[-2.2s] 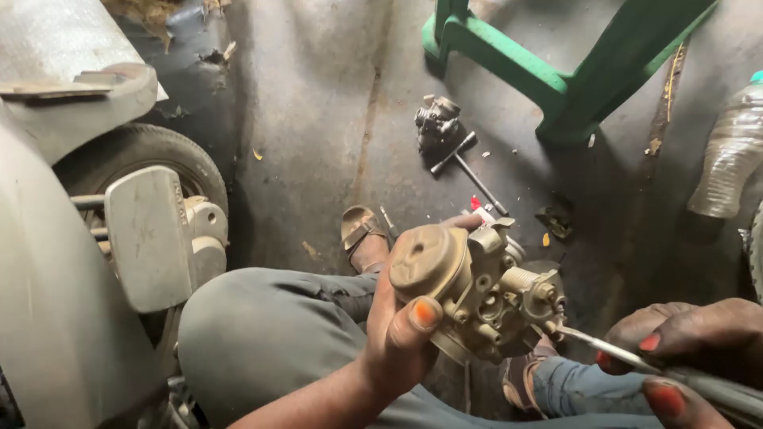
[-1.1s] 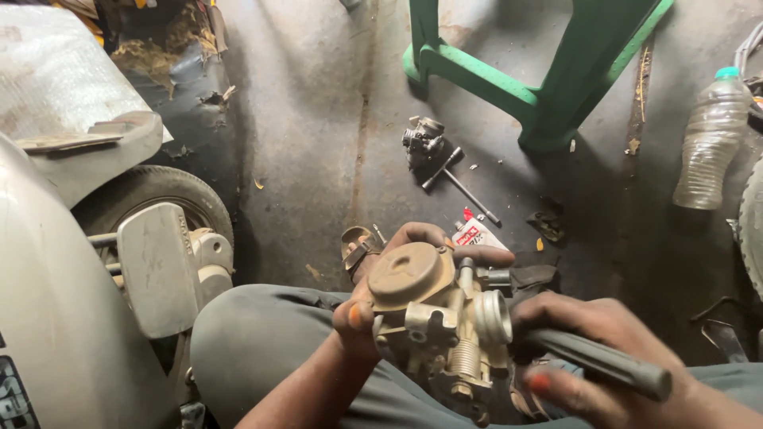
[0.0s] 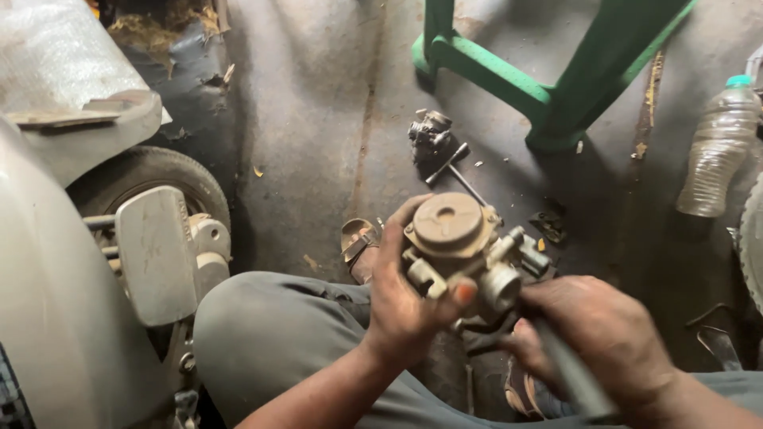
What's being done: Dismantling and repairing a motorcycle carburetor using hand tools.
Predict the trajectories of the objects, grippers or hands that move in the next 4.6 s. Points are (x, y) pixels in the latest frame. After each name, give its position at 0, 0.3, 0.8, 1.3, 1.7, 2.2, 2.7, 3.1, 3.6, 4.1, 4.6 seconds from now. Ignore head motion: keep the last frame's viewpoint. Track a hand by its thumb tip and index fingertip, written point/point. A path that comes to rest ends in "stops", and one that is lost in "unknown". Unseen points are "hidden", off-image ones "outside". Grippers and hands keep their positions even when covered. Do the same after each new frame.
metal carburetor with round cap: (467, 254) (440, 243) (447, 243) (458, 232) (457, 231) (447, 225) (446, 228) (454, 231) stops
flat screwdriver with grey handle: (560, 355) (611, 347) (574, 359) (600, 337) (577, 343) (601, 325) (605, 351) (584, 339) (603, 354) (601, 350) (600, 363)
left hand: (471, 288)/(435, 195) (452, 273)/(406, 190) (460, 281)/(403, 183) (476, 270)/(416, 189) (475, 266)/(411, 189) (453, 257)/(409, 183) (451, 254)/(417, 187) (456, 253)/(424, 189) (452, 250)/(419, 188) (457, 254)/(420, 193) (459, 256)/(418, 192)
right hand: (514, 327)/(525, 292) (563, 347)/(580, 316) (543, 360)/(538, 312) (543, 314)/(546, 285) (521, 327)/(523, 294) (563, 317)/(561, 289) (568, 319)/(545, 303) (538, 312)/(535, 290) (581, 310)/(561, 301) (546, 307)/(522, 304) (552, 304)/(528, 301)

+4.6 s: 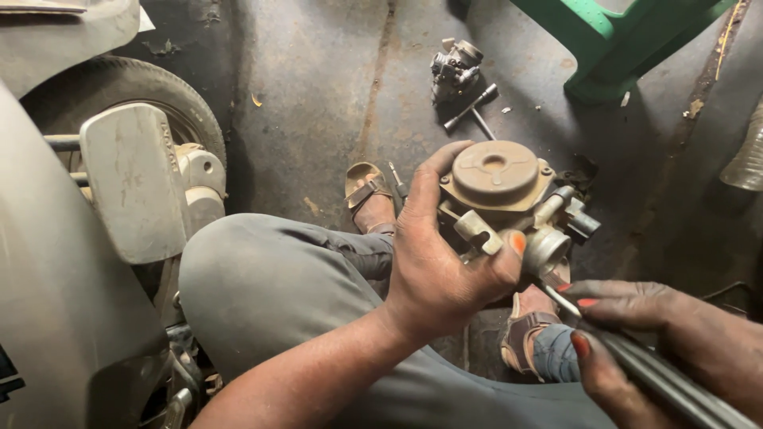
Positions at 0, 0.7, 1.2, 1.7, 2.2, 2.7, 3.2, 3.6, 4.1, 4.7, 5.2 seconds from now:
metal carburetor with round cap: (510, 206) (508, 206) (507, 205) (514, 207) (516, 204) (521, 203) (522, 201) (503, 213) (494, 206) (500, 236) (528, 273)
flat screwdriver with grey handle: (638, 361) (636, 358) (620, 360) (632, 360) (628, 369) (654, 353) (645, 358) (718, 311) (705, 335) (716, 357) (597, 380)
left hand: (520, 239)/(469, 152) (522, 238)/(468, 152) (523, 239)/(466, 152) (528, 243)/(470, 154) (536, 247)/(471, 146) (533, 248)/(472, 144) (524, 237)/(480, 145) (490, 232)/(465, 132) (478, 231)/(452, 133) (449, 187)/(505, 154) (492, 226)/(532, 195)
right hand: (590, 293)/(560, 285) (588, 338)/(568, 299) (581, 329)/(579, 296) (587, 334)/(599, 305) (611, 301)/(590, 299) (609, 319)/(607, 294) (604, 311)/(582, 299) (667, 296)/(683, 266) (630, 327)/(656, 289) (669, 364)/(672, 322) (648, 423)/(632, 380)

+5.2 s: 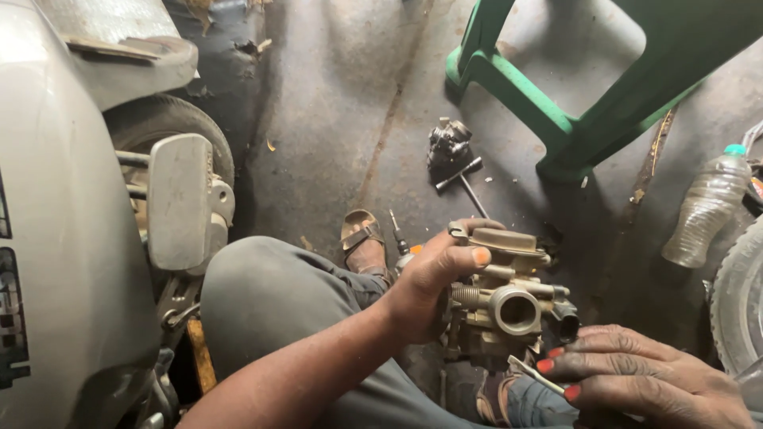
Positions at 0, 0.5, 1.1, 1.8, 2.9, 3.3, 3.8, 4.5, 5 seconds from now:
metal carburetor with round cap: (503, 296) (512, 306) (514, 302) (516, 306) (519, 303) stops
flat screwdriver with grey handle: (554, 386) (543, 383) (545, 383) (535, 389) (552, 387) (553, 388) (551, 388) (547, 389) (588, 410)
left hand: (477, 254)/(507, 236) (486, 264)/(512, 241) (487, 262)/(510, 238) (491, 266)/(511, 241) (493, 265)/(513, 241) (493, 265)/(515, 242) (496, 265)/(514, 241) (494, 261)/(517, 244) (490, 266)/(509, 233)
right hand: (593, 422)/(580, 384) (571, 412)/(566, 379) (574, 412)/(567, 382) (581, 424)/(563, 384) (583, 418)/(568, 383) (598, 418)/(572, 387) (589, 423)/(568, 388) outside/(559, 393) (628, 428)/(596, 421)

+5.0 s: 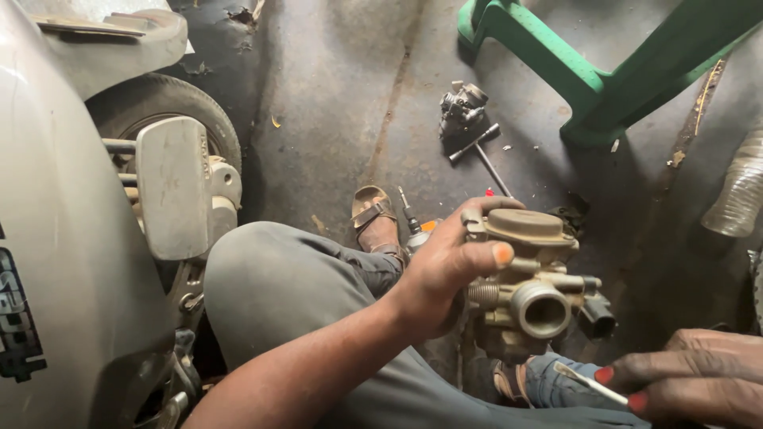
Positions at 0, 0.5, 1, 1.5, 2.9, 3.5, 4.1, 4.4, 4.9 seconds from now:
metal carburetor with round cap: (533, 282) (526, 261) (482, 231) (506, 231) (523, 229) (532, 229) (540, 234) (544, 236) (532, 227)
flat screwdriver with grey handle: (608, 393) (648, 391) (609, 349) (580, 300) (579, 301) (575, 298) (577, 302) (580, 307) (569, 314)
left hand: (499, 250)/(521, 210) (528, 302)/(490, 190) (509, 270)/(428, 167) (531, 276)/(452, 174) (559, 284)/(468, 174) (563, 280)/(479, 168) (571, 301)/(482, 176) (572, 310)/(483, 175) (569, 279)/(468, 153)
right hand: (652, 414)/(616, 405) (657, 403)/(645, 386) (607, 381)/(569, 312) (565, 314)/(556, 269) (563, 297)/(550, 274) (566, 293)/(557, 268) (569, 294)/(561, 269) (569, 301)/(559, 272) (558, 301)/(543, 270)

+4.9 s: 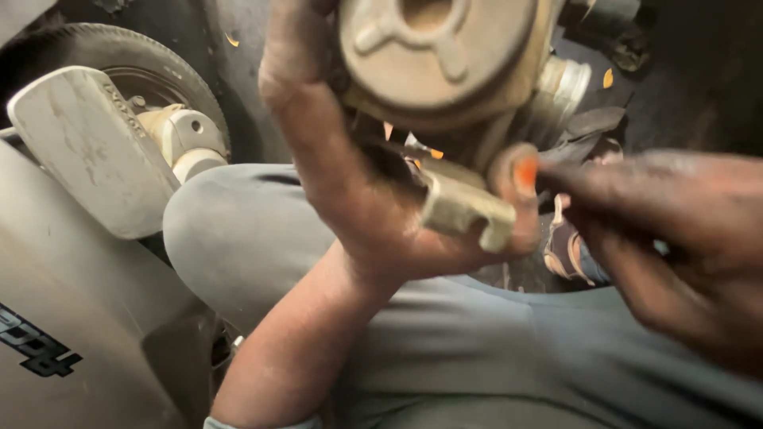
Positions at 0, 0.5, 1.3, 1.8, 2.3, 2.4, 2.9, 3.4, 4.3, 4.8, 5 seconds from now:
metal carburetor with round cap: (453, 95) (466, 94) (481, 87) (481, 85) (477, 83) (467, 81) (462, 88) (438, 101) (418, 118) (420, 104) (430, 96)
flat screwdriver with grey handle: (596, 214) (610, 202) (616, 185) (621, 203) (607, 215) (620, 186) (629, 178) (691, 95) (658, 201) (665, 202) (657, 223)
left hand: (543, 168)/outside (571, 225)/(324, 8) (568, 230)/(347, 17) (556, 182)/(348, 1) (558, 192)/outside (544, 163)/outside (542, 170)/outside (496, 212)/(305, 28) (411, 148)/(345, 30) (427, 130)/(345, 21) (400, 99)/(361, 18)
right hand: (577, 199)/(546, 159) (591, 189)/(575, 145) (587, 181)/(569, 141) (591, 182)/(568, 144) (586, 192)/(565, 150) (591, 190)/(569, 149) (604, 179)/(583, 137) (635, 104)/(611, 62) (646, 223)/(622, 169) (656, 231)/(629, 171) (644, 253)/(626, 196)

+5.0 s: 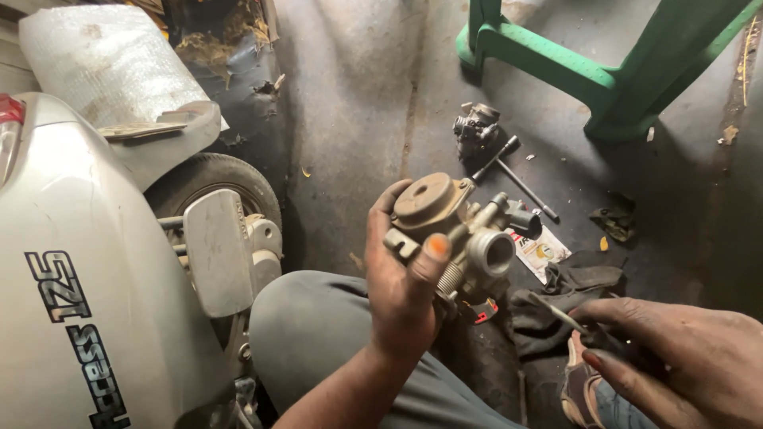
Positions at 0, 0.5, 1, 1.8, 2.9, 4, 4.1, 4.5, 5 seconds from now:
metal carburetor with round cap: (451, 236) (460, 230) (477, 228) (486, 226) (500, 241) (495, 240) (506, 242) (480, 238) (475, 245)
flat screwdriver with grey handle: (602, 338) (604, 341) (563, 314) (542, 307) (541, 316) (540, 313) (531, 321) (655, 344) (715, 354)
left hand: (438, 240)/(414, 183) (469, 243)/(422, 179) (505, 239)/(443, 182) (522, 250)/(456, 180) (510, 252)/(473, 189) (503, 245)/(473, 187) (510, 248)/(475, 187) (470, 240)/(451, 186) (468, 254)/(443, 191)
right hand: (593, 360)/(581, 314) (614, 358)/(576, 314) (594, 340)/(565, 302) (588, 351)/(552, 306) (581, 354)/(552, 312) (573, 342)/(548, 307) (573, 353)/(545, 317) (696, 370)/(645, 321) (656, 371)/(650, 331)

